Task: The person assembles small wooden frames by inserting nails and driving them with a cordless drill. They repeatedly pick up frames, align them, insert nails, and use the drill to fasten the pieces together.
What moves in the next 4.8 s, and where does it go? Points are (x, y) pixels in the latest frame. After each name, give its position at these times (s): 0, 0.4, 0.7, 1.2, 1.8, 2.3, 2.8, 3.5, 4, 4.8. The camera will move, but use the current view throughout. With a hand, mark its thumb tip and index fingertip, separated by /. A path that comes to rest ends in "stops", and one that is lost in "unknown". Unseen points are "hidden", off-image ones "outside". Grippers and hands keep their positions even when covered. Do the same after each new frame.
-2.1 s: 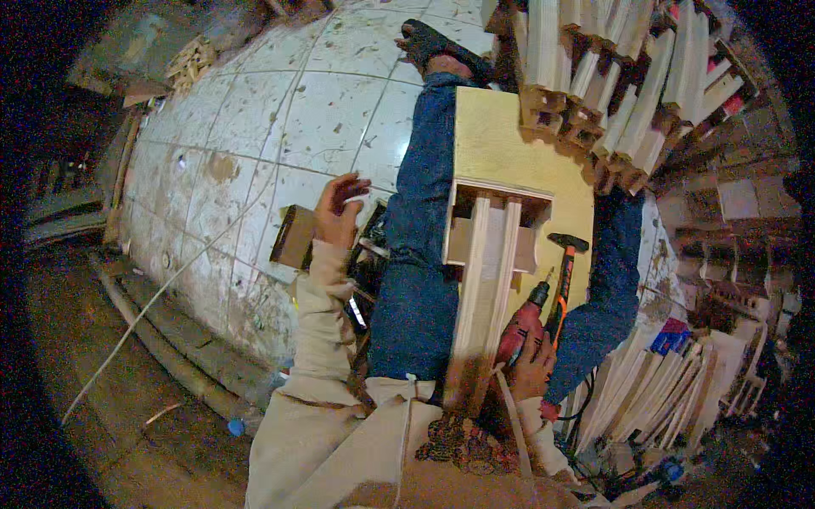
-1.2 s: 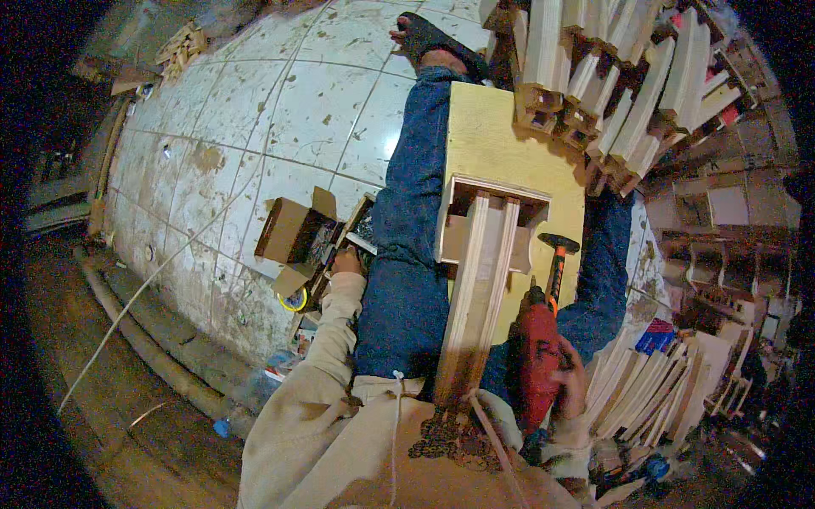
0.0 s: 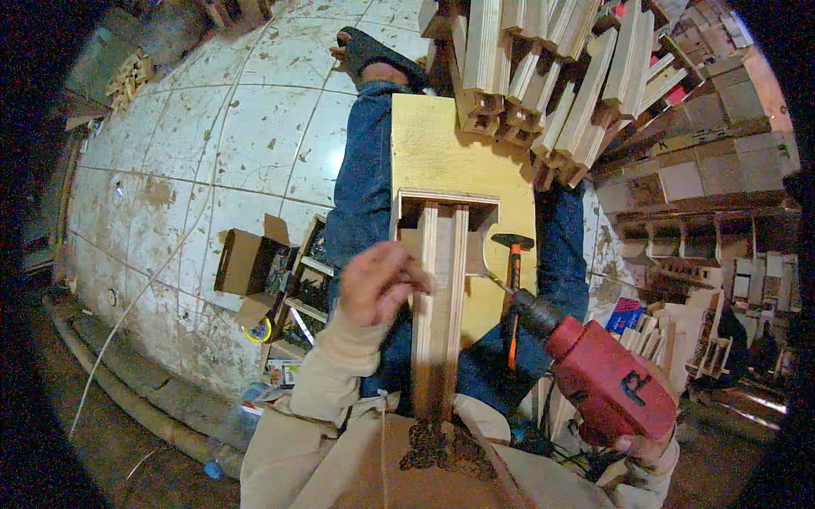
red electric drill: (604, 377) (605, 389) (588, 347) (552, 301) (539, 291) (538, 312) (563, 342) (541, 322) (544, 316) (524, 339)
small dark screw: hidden (470, 278) (482, 268) (443, 254) (441, 253) (449, 260) stops
left hand: (401, 273)/(405, 260) (470, 287)/(485, 293) (465, 264)/(492, 258) (464, 258)/(490, 245) (486, 254)/(533, 253) (440, 226)/(402, 163) (431, 232)/(427, 212) (427, 235)/(425, 211) (428, 234)/(428, 208) (429, 242)/(430, 212)
right hand: (618, 444)/(626, 356) (622, 456)/(647, 367) (595, 426)/(625, 326) (555, 359)/(584, 269) (550, 365)/(558, 257) (566, 384)/(554, 281) (556, 388)/(584, 340) (540, 358)/(543, 311) (557, 356)/(553, 303) (526, 376)/(539, 337)

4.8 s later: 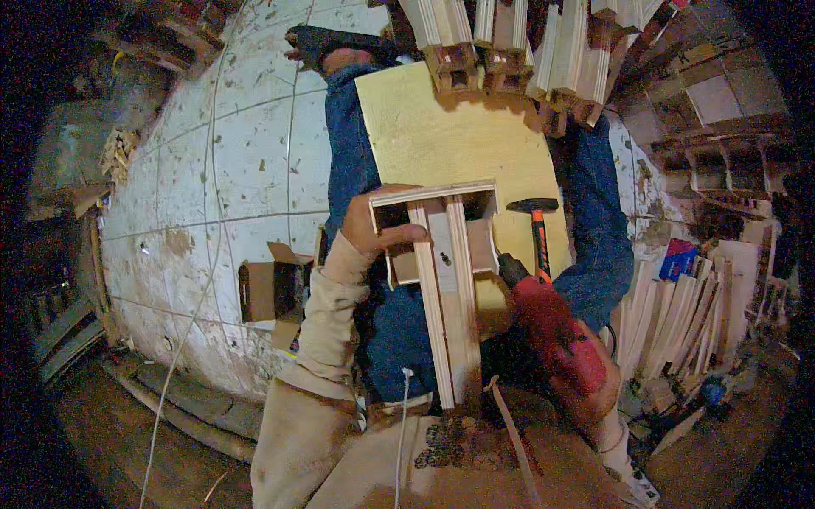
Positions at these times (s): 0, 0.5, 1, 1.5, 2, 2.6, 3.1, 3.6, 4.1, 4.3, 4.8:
red electric drill: (553, 328) (561, 325) (560, 321) (588, 340) (569, 348) (512, 329) (542, 315) (554, 378) (519, 372) (510, 375) (512, 393)
T-shaped wooden frame: (444, 267) (443, 266) (444, 268) (452, 269) (459, 270) (460, 263) (469, 263) (454, 269) stops
left hand: (425, 237)/(422, 201) (422, 238)/(420, 198) (420, 235)/(418, 202) (437, 232)/(431, 203) (448, 240)/(442, 207) (442, 270)/(444, 208) (441, 230)/(446, 198) (303, 243)/(297, 234) (323, 277)/(318, 272) (294, 269)/(287, 266) (305, 266)/(304, 262)
right hand: (555, 374)/(572, 321) (577, 360)/(567, 306) (562, 363)/(569, 301) (590, 399)/(620, 330) (585, 425)/(615, 324) (530, 394)/(510, 280) (562, 408)/(571, 290) (546, 398)/(576, 365) (519, 388)/(537, 364) (531, 384)/(543, 361) (466, 317)/(504, 293)

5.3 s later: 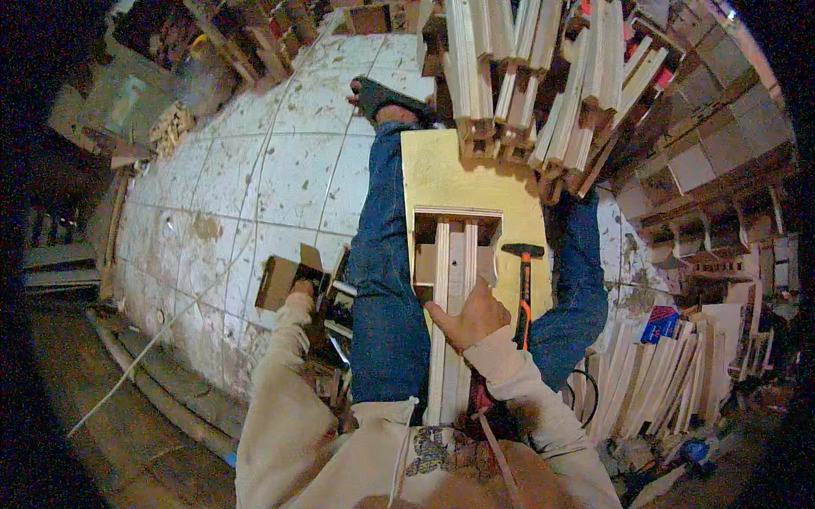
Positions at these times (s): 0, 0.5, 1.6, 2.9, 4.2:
T-shaped wooden frame: (455, 277) (484, 173) (468, 146) (484, 167) (478, 160)
orange and black hammer: (525, 290) (525, 290) (525, 290) (592, 155) (632, 127)
left hand: (311, 287)/(311, 284) (313, 282)/(312, 279) (305, 125)/(299, 103) (459, 143)/(447, 92) (404, 134)/(399, 78)
right hand: (434, 306)/(483, 278) (442, 226)/(512, 201) (431, 205)/(493, 175) (620, 252)/(607, 198) (631, 266)/(616, 255)

